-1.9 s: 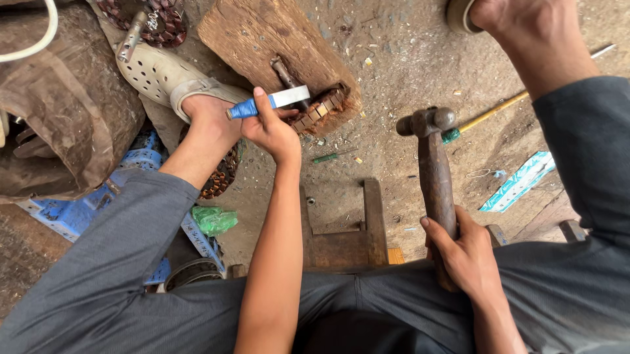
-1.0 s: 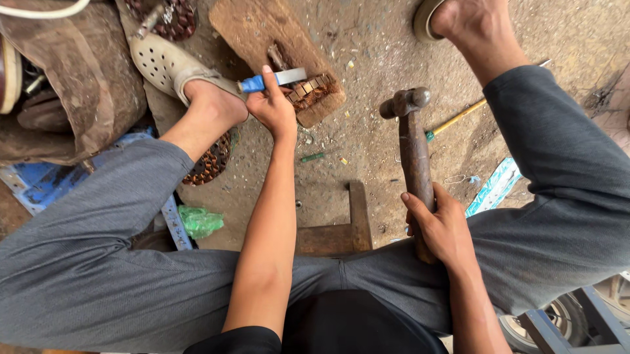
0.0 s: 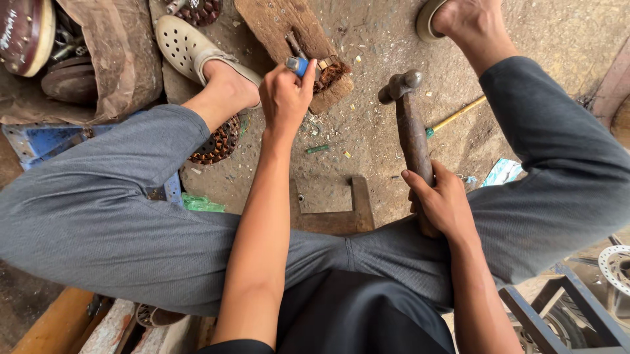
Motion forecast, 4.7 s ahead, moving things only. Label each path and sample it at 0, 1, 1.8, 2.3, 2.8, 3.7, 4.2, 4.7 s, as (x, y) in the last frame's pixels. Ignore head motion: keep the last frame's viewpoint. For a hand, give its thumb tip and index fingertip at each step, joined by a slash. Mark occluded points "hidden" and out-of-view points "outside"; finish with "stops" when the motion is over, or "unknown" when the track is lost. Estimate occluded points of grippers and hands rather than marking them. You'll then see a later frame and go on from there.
ball-peen hammer: (413, 143) (376, 108) (447, 145) (427, 145) (426, 143) (425, 143) (413, 126) (377, 78)
chisel with blue taped handle: (300, 67) (333, 67) (296, 62) (296, 67) (305, 78) (295, 62) (282, 61) (362, 125)
left hand: (315, 62)/(303, 79) (334, 72)/(326, 72) (301, 50)/(303, 64) (312, 70)/(305, 72) (317, 83)/(309, 77) (296, 54)/(299, 62) (292, 64)/(285, 59) (345, 127)/(343, 122)
right hand: (406, 173)/(415, 179) (377, 159)/(398, 145) (434, 173)/(433, 182) (418, 173)/(422, 180) (416, 172)/(420, 179) (416, 170)/(420, 178) (408, 152)/(416, 155) (365, 140)/(357, 112)

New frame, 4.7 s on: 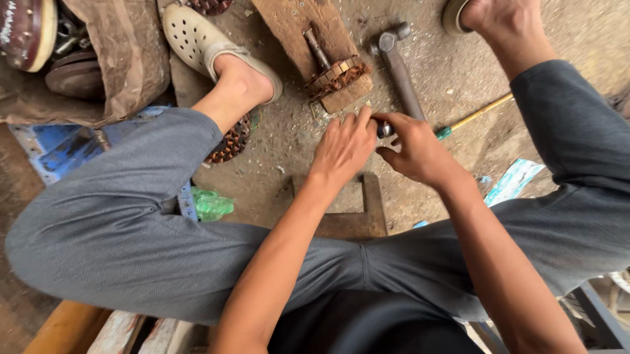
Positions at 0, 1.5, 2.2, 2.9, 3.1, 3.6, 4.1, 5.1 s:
chisel with blue taped handle: (382, 128) (364, 101) (338, 109) (341, 80) (375, 104) (348, 99) (344, 99) (355, 77)
left hand: (363, 128)/(361, 123) (334, 85)/(328, 71) (332, 85)/(327, 74) (333, 82)/(327, 74) (335, 82)/(328, 72) (322, 86)/(325, 65) stops
right hand: (385, 144)/(378, 115) (360, 99)/(358, 93) (333, 109)/(334, 99) (332, 79)/(329, 76) (378, 106)/(380, 86) (362, 124)/(346, 108) (362, 123)/(343, 107) (359, 69)/(357, 67)

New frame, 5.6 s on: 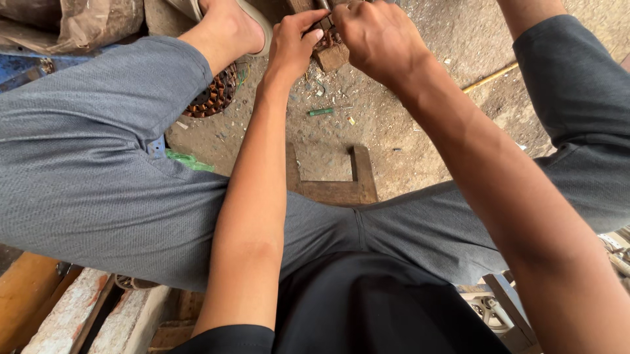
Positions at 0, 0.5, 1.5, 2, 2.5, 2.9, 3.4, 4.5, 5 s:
ball-peen hammer: (396, 35) (396, 35) (393, 46) (416, 66) (374, 101) (376, 97) (374, 94) (383, 102) (435, 112)
chisel with blue taped handle: hidden hidden (333, 55) (332, 39) (337, 40) (340, 41) hidden hidden (343, 28)
copper-wound stator with steel shaft: (330, 31) (327, 15) (348, 19) stops
left hand: (319, 32)/(322, 8) (331, 38)/(328, 37) (331, 49)/(344, 20) (335, 37)/(345, 15) (343, 47)/(353, 15) (343, 46)/(357, 22) (345, 47)/(357, 19) (349, 46)/(352, 37) (352, 44)/(353, 10)
right hand: (356, 19)/(343, 7) (345, 37)/(338, 12) (382, 70)/(412, 61) (417, 115)/(410, 115) (382, 157)/(389, 153) (384, 157)/(394, 144) (386, 155)/(400, 146) (383, 165)/(395, 155) (428, 162)/(426, 163)

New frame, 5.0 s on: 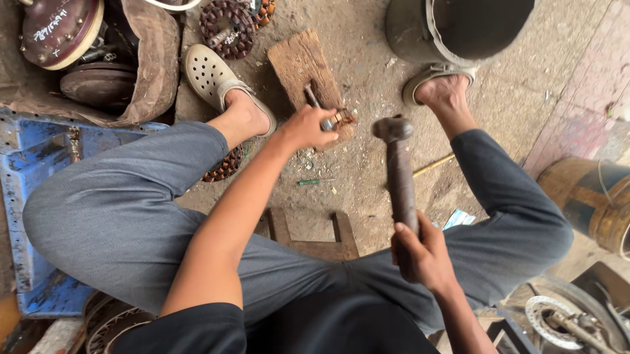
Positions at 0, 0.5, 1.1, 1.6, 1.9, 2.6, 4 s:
ball-peen hammer: (401, 187) (436, 227) (423, 216) (426, 220) (427, 220) (420, 219) (350, 182)
chisel with blue taped handle: (328, 124) (330, 115) (307, 112) (318, 119) (319, 117) (308, 133) (323, 130)
left hand: (335, 135)/(334, 112) (331, 130)/(319, 113) (297, 111)/(299, 106) (317, 119)/(309, 111) (308, 124)/(305, 125) (314, 129)/(315, 115) (327, 118)/(309, 103)
right hand: (399, 225)/(397, 226) (429, 256)/(418, 256) (421, 240)/(406, 242) (424, 242)/(407, 242) (426, 242)/(409, 242) (419, 241)/(403, 243) (364, 222)/(375, 208)

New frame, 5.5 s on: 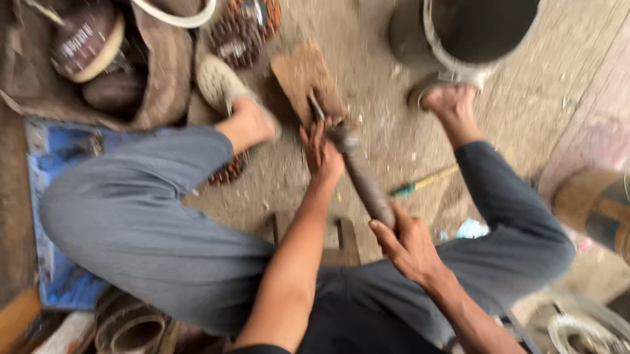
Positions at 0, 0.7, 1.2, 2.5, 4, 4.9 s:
ball-peen hammer: (362, 179) (361, 173) (410, 186) (400, 143) (376, 153) (376, 153)
chisel with blue taped handle: hidden hidden (320, 129) (291, 144) (338, 157) (333, 141)
copper-wound stator with steel shaft: (332, 120) (332, 120) (332, 120) (332, 120) (326, 136) (335, 123)
left hand: (337, 138)/(327, 118) (337, 131)/(328, 114) (333, 117)/(326, 117) (306, 141)/(300, 130) (314, 152)/(302, 132) (330, 138)/(322, 114)
right hand: (375, 222)/(380, 212) (373, 217)/(388, 214) (412, 223)/(413, 230) (393, 169)/(404, 170) (338, 169)/(340, 153) (329, 141)/(338, 129)

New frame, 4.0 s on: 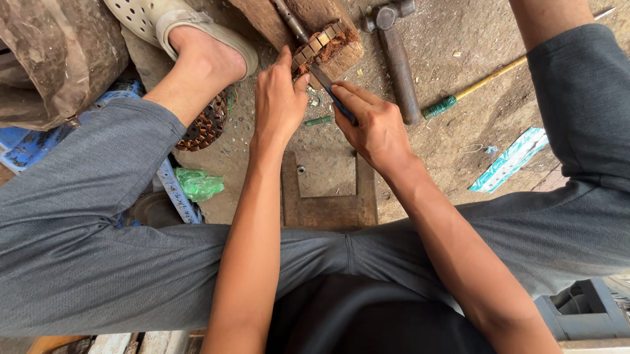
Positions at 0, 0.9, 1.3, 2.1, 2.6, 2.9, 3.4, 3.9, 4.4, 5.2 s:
ball-peen hammer: (398, 61) (398, 61) (398, 61) (413, 33) (384, 141) (384, 152) (406, 121) (431, 137) (432, 114) (403, 106)
chisel with blue taped handle: (333, 92) (319, 73) (321, 76) (325, 80) (332, 55) (337, 52) (337, 54) (326, 56) (252, 56) (295, 106)
copper-wound stator with steel shaft: (319, 46) (323, 33) (317, 32) (329, 36) (334, 29) (342, 31) (325, 26) (328, 31) (313, 43) (313, 43)
left hand: (305, 77)/(283, 47) (324, 52)/(303, 13) (331, 51)/(322, 25) (327, 66)/(315, 29) (339, 42)/(317, 11) (341, 45)/(322, 9) (347, 42)/(343, 22) (332, 43)/(314, 6) (248, 31)/(256, 17) (308, 100)/(304, 91)
right hand: (335, 111)/(334, 86) (311, 76)/(324, 50) (302, 75)/(315, 22) (400, 65)/(414, 77) (388, 201)/(397, 188) (383, 216)/(398, 193) (416, 193)/(424, 183) (421, 215)/(425, 196) (424, 140)/(416, 147) (395, 148)/(409, 142)

